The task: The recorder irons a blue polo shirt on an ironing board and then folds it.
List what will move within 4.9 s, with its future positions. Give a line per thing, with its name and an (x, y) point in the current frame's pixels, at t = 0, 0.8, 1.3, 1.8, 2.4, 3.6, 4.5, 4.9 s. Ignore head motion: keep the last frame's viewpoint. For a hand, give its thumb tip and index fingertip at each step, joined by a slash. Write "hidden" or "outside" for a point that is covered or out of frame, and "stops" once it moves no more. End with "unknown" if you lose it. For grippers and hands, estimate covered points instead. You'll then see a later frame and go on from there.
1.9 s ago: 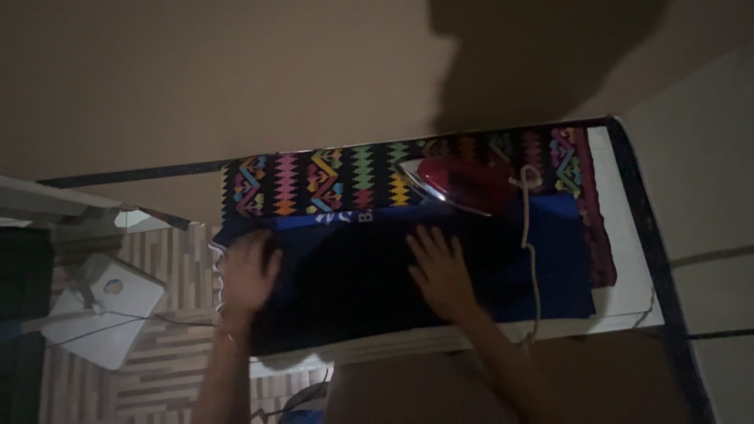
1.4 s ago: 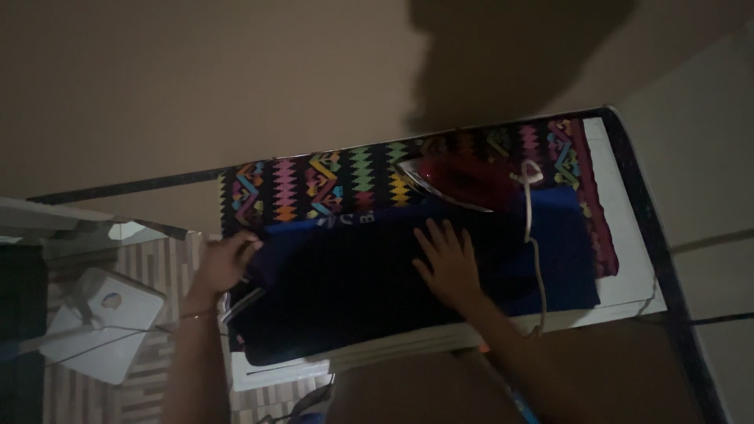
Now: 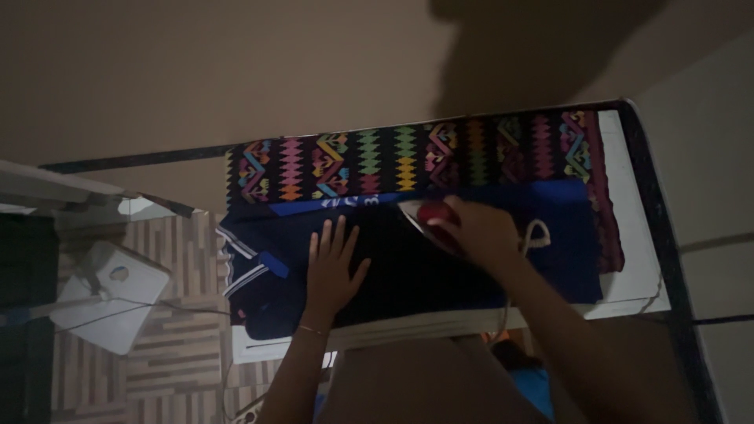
red clothes iron: (454, 230) (404, 252) (347, 244) (333, 245) (416, 278) (457, 232) (426, 247) (379, 263)
left hand: (367, 259)/(354, 226) (324, 255)/(310, 227) (273, 248)/(260, 222) (270, 246)/(258, 221) (280, 243)/(267, 218) (389, 262)/(373, 232) (364, 259)/(355, 232) (318, 254)/(309, 227)
right hand: (433, 223)/(450, 203) (378, 259)/(384, 240) (317, 248)/(331, 223) (302, 249)/(315, 228) (395, 301)/(404, 277) (434, 222)/(450, 207) (403, 250)/(421, 233) (349, 269)/(367, 247)

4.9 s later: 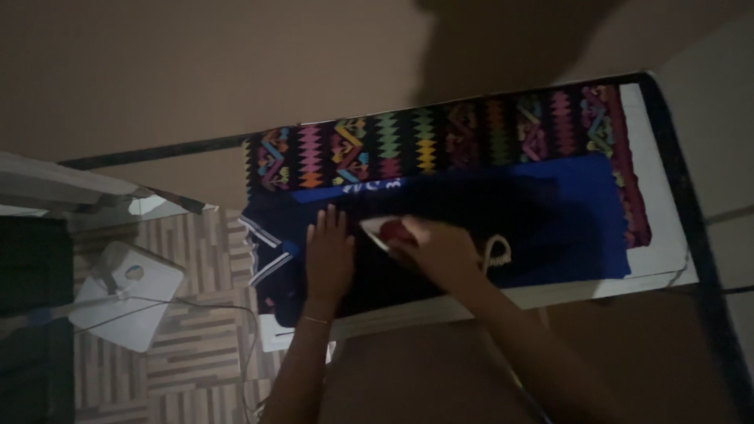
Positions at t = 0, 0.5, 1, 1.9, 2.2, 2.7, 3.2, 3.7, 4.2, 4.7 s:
red clothes iron: (415, 241) (378, 242) (368, 240) (486, 209) (497, 241) (486, 207) (484, 246) (471, 210) (411, 255) (377, 222)
left hand: (352, 237)/(342, 212) (311, 230)/(299, 207) (308, 230)/(296, 206) (411, 230)/(397, 205) (414, 232)/(401, 207) (413, 233)/(401, 208) (410, 233)/(397, 208) (396, 237)/(384, 211) (336, 231)/(322, 207) (328, 232)/(313, 210)
right hand: (389, 247)/(403, 226) (354, 249)/(363, 230) (343, 247)/(351, 224) (463, 206)/(478, 189) (475, 247)/(486, 225) (461, 193)/(476, 175) (463, 255)/(472, 236) (450, 199)/(467, 183) (382, 258)/(390, 232) (353, 216)/(374, 198)

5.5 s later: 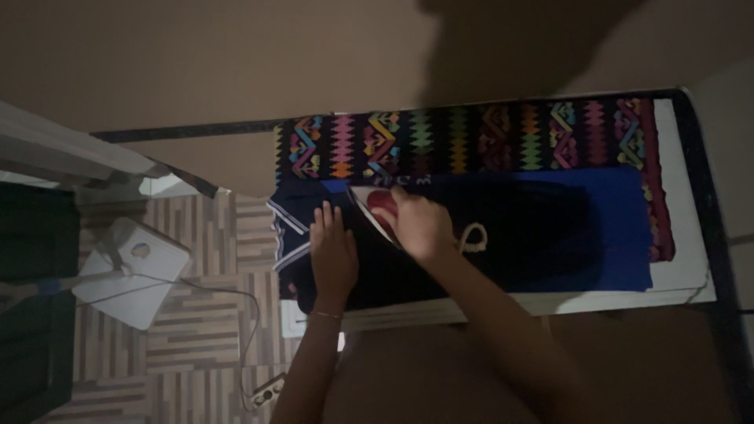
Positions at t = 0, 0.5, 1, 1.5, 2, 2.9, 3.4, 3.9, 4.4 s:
red clothes iron: (397, 217) (453, 264) (518, 209) (510, 256) (493, 208) (457, 238) (439, 250) (394, 222) (435, 254)
left hand: (349, 231)/(336, 208) (347, 234)/(334, 209) (410, 241)/(392, 210) (433, 239)/(417, 213) (433, 240)/(419, 214) (387, 236)/(377, 210) (358, 233)/(347, 209) stops
right hand: (371, 210)/(396, 196) (430, 271)/(440, 245) (512, 194)/(532, 182) (503, 263)/(504, 243) (480, 200)/(498, 190) (440, 237)/(456, 228) (416, 250)/(423, 238) (372, 215)/(392, 201) (421, 259)/(427, 236)

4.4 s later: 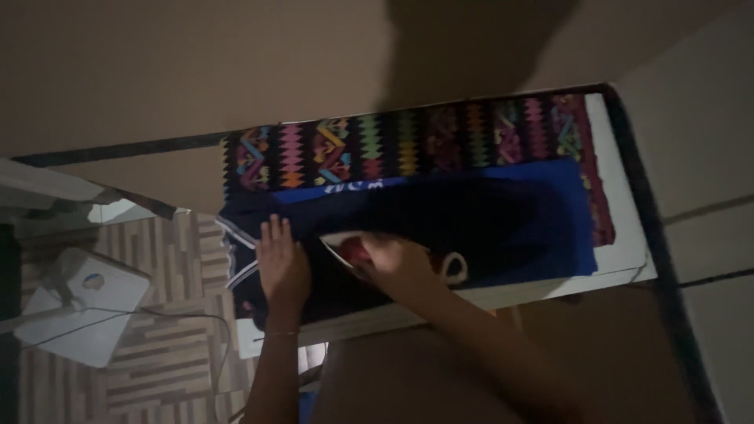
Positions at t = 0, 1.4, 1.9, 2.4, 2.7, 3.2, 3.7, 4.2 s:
red clothes iron: (375, 257) (630, 204) (638, 209) stops
blue polo shirt: (409, 238) (409, 238) (409, 238) (387, 243) (360, 240) (325, 237) (311, 246) (316, 247)
left hand: (298, 244)/(284, 219) (459, 249)/(442, 221) (485, 243)/(472, 216) (486, 215)/(481, 194) (437, 207)/(430, 185) (295, 234)/(296, 215) (204, 235)/(225, 220) (227, 245)/(220, 238)
right hand: (356, 263)/(361, 240) (625, 182)/(665, 155) (568, 225)/(590, 228) (518, 212)/(526, 193) (434, 252)/(433, 216) (362, 228)/(368, 199) (338, 239)/(345, 207) (383, 220)/(405, 197)

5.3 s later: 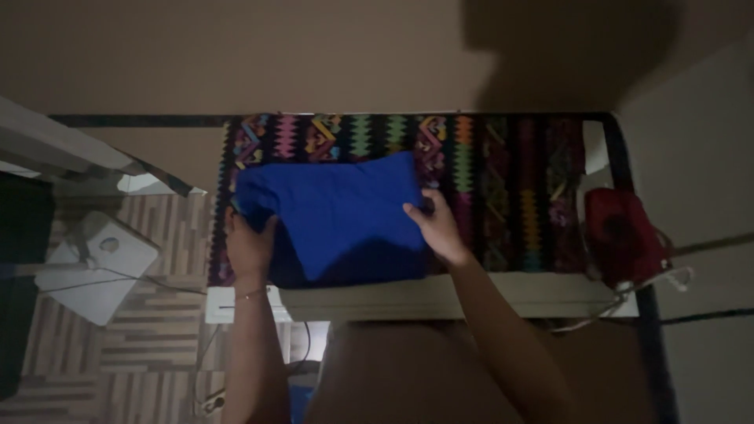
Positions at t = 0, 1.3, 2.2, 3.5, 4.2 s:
blue polo shirt: (332, 220) (441, 239) (446, 237) (451, 233) (445, 229)
left hand: (275, 217)/(237, 211) (368, 277)/(365, 274) (381, 221)/(358, 217) (377, 169)/(367, 156) (448, 207)/(448, 181)
right hand: (407, 206)/(417, 196) (495, 262)/(511, 232) (503, 236)/(515, 210) (524, 175)/(529, 168) (462, 203)/(458, 181)

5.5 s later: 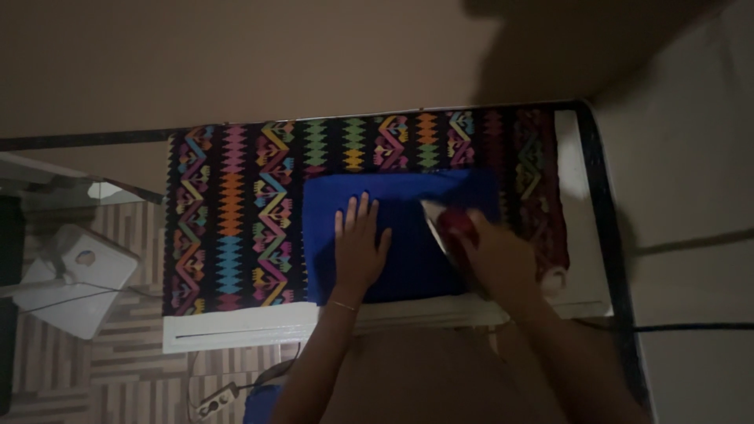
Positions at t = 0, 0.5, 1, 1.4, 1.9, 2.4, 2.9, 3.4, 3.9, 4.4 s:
red clothes iron: (467, 243) (477, 213) (425, 239) (415, 256) (346, 219) (358, 263) (400, 209) (471, 243) (494, 217) (478, 204)
left hand: (388, 229)/(374, 201) (379, 232)/(365, 203) (362, 237)/(351, 208) (320, 241)/(308, 212) (310, 241)/(299, 212) (307, 239)/(296, 210) (313, 238)/(301, 209) (385, 241)/(372, 211) (384, 243)/(358, 211) (382, 249)/(356, 216)
right hand: (456, 234)/(470, 213) (461, 191)/(486, 173) (409, 223)/(431, 216) (395, 246)/(411, 234) (320, 203)/(343, 191) (327, 261)/(346, 239) (381, 190)/(408, 173) (458, 230)/(482, 217) (482, 200)/(500, 183) (455, 188)/(474, 168)

